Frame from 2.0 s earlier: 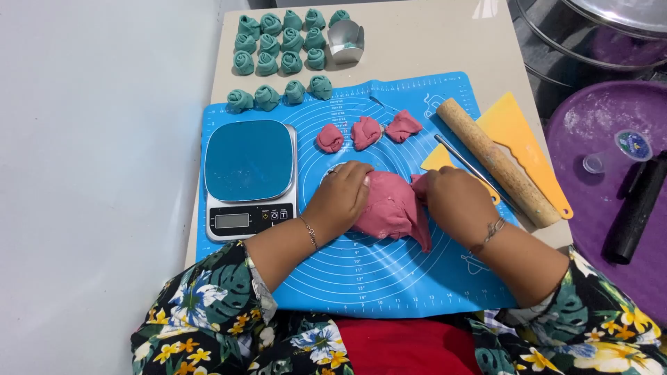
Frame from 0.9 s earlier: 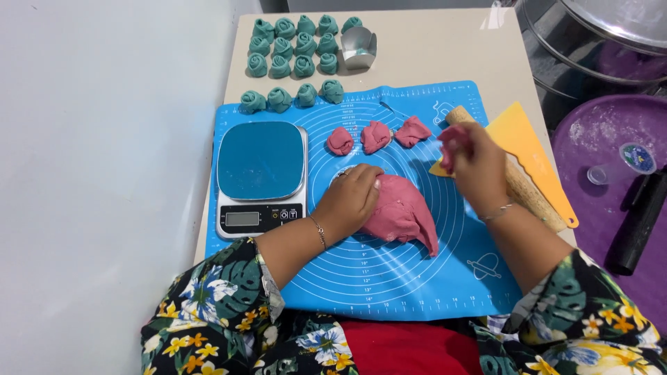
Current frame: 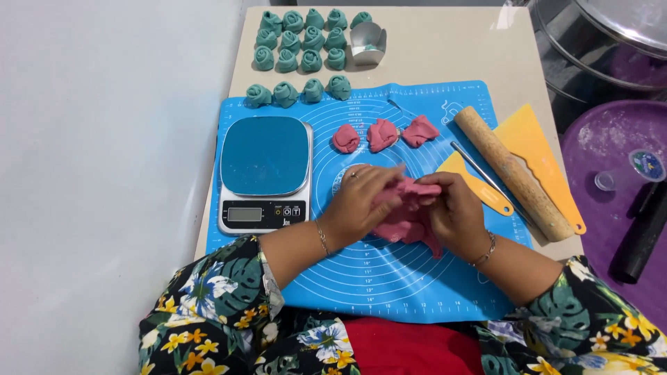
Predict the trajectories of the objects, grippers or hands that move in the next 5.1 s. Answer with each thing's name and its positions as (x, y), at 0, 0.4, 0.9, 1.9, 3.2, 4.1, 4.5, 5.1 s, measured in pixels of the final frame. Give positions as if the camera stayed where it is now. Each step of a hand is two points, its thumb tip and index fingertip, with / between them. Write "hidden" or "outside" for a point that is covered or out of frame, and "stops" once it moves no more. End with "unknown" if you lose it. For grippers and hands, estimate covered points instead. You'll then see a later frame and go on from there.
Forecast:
small pink dough piece: (417, 192) (398, 197) (417, 188) (399, 187) (396, 195) (407, 199) (408, 201) (399, 194)
left hand: (399, 199)/(405, 174) (403, 205)/(382, 215) (423, 200)/(401, 181) (407, 193)/(403, 174) (404, 197)/(401, 191) (414, 205)/(418, 181) (422, 218)/(415, 181) (405, 202)/(395, 196)
right hand: (424, 195)/(423, 181) (388, 222)/(404, 180) (429, 190)/(425, 175) (412, 195)/(411, 175) (406, 206)/(404, 185) (426, 190)/(413, 193) (436, 192)/(417, 185) (438, 189)/(418, 177)

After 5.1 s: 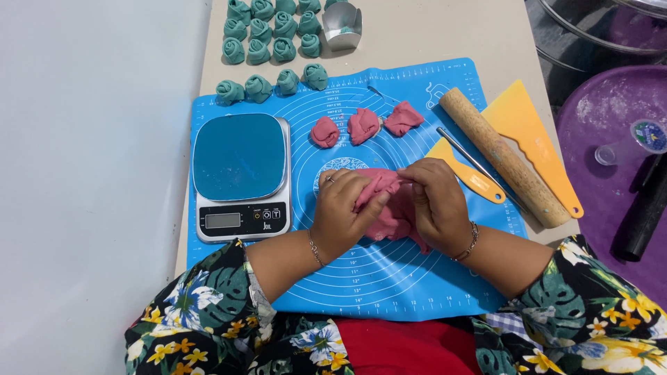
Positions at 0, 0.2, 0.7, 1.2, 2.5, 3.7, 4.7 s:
left hand: (387, 197)/(377, 190) (378, 193)/(375, 190) (375, 190)/(387, 175) (362, 176)/(375, 164) (374, 186)/(379, 171) (372, 198)/(364, 203) (380, 196)/(376, 183)
right hand: (420, 182)/(397, 170) (392, 194)/(394, 180) (390, 194)/(404, 189) (402, 184)/(396, 170) (409, 190)/(403, 160) (388, 209)/(389, 169) (401, 197)/(389, 170)

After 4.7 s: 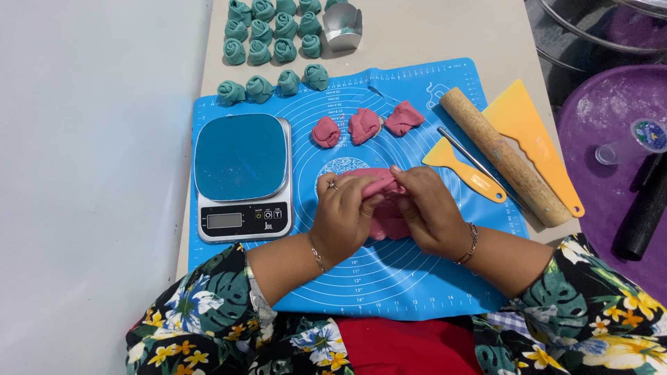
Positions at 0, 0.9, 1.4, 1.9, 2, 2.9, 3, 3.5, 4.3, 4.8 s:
small pink dough piece: (381, 186) (393, 204) (387, 208) (395, 196) (395, 195) (392, 196) (389, 197) (397, 191) (390, 196) (392, 196)
left hand: (381, 196)/(377, 183) (403, 233)/(396, 186) (379, 203)/(384, 201) (394, 215)/(392, 182) (392, 206)/(392, 179) (374, 186)/(373, 199) (379, 189)/(376, 199) (374, 187)/(391, 175) (392, 209)/(380, 175) (378, 198)/(369, 180)
right hand: (403, 196)/(390, 169) (389, 212)/(393, 184) (392, 222)/(380, 186) (419, 182)/(399, 181) (426, 181)/(399, 179) (405, 214)/(391, 171) (384, 214)/(385, 175) (418, 180)/(405, 178) (420, 220)/(386, 170) (391, 210)/(390, 183)

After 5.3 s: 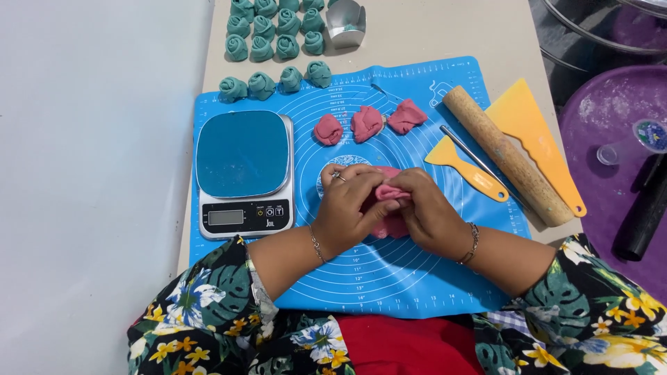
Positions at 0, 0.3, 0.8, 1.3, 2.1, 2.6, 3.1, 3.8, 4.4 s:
small pink dough piece: (391, 193) (382, 186) (384, 187) (389, 203) (392, 198) (387, 196) (387, 195) (387, 203) (396, 209)
left hand: (397, 203)/(388, 184) (381, 189)/(383, 177) (379, 187)/(379, 179) (390, 196)/(387, 198) (379, 192)/(383, 179) (378, 185)/(380, 190) (397, 205)/(388, 188) (392, 206)/(383, 211) (402, 237)/(396, 186)
right hand: (399, 196)/(385, 185) (389, 200)/(386, 167) (393, 204)/(401, 158) (407, 192)/(392, 187) (400, 196)/(394, 183) (408, 198)/(388, 178) (404, 198)/(393, 169) (388, 232)/(388, 187) (404, 203)/(398, 201)

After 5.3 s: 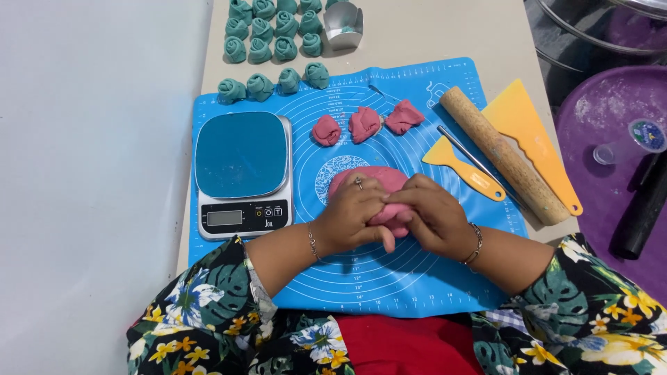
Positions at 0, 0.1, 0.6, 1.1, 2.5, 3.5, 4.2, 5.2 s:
small pink dough piece: (391, 215) (394, 213) (397, 199) (398, 196) (452, 142) (530, 136) (554, 181) (443, 94)
wooden rolling pin: (503, 156) (503, 156) (503, 156) (503, 156) (503, 156) (502, 151) (511, 187) (512, 189)
large orange scraper: (524, 129) (524, 129) (524, 129) (524, 129) (524, 129) (524, 129) (538, 131) (534, 138)
left hand: (404, 245)/(381, 219) (407, 251)/(381, 218) (389, 200)/(382, 210) (382, 188)/(372, 211) (375, 170)/(384, 161) (367, 167)/(378, 162) (369, 169)/(378, 165) (361, 164)/(373, 161)
right hand: (403, 214)/(385, 198) (409, 206)/(392, 194) (432, 194)/(389, 168) (397, 198)/(388, 176) (482, 121)/(463, 117) (485, 169)/(514, 162) (500, 195)/(534, 215) (443, 88)/(450, 76)

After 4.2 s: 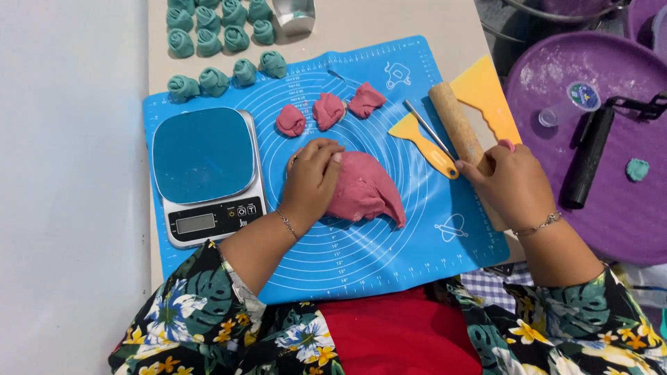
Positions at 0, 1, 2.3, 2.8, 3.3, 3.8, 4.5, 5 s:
small pink dough piece: (505, 146) (400, 73) (393, 77) stops
large pink dough lump: (360, 187) (360, 187) (347, 186) (350, 186) (356, 186) (356, 185) (341, 184) (346, 184)
left hand: (337, 155)/(345, 149) (329, 150)/(340, 145) (332, 151)/(340, 148) (332, 150)/(341, 148) (355, 169)/(355, 151) (355, 170)/(358, 149) (205, 115)/(195, 136) (195, 129)/(150, 133)
right hand: (460, 165)/(492, 179) (398, 67)/(403, 54) (341, 213)/(360, 155) (361, 224)/(375, 157) (369, 219)/(374, 158) (371, 215)/(373, 161) (360, 231)/(375, 162) (284, 116)/(282, 91)

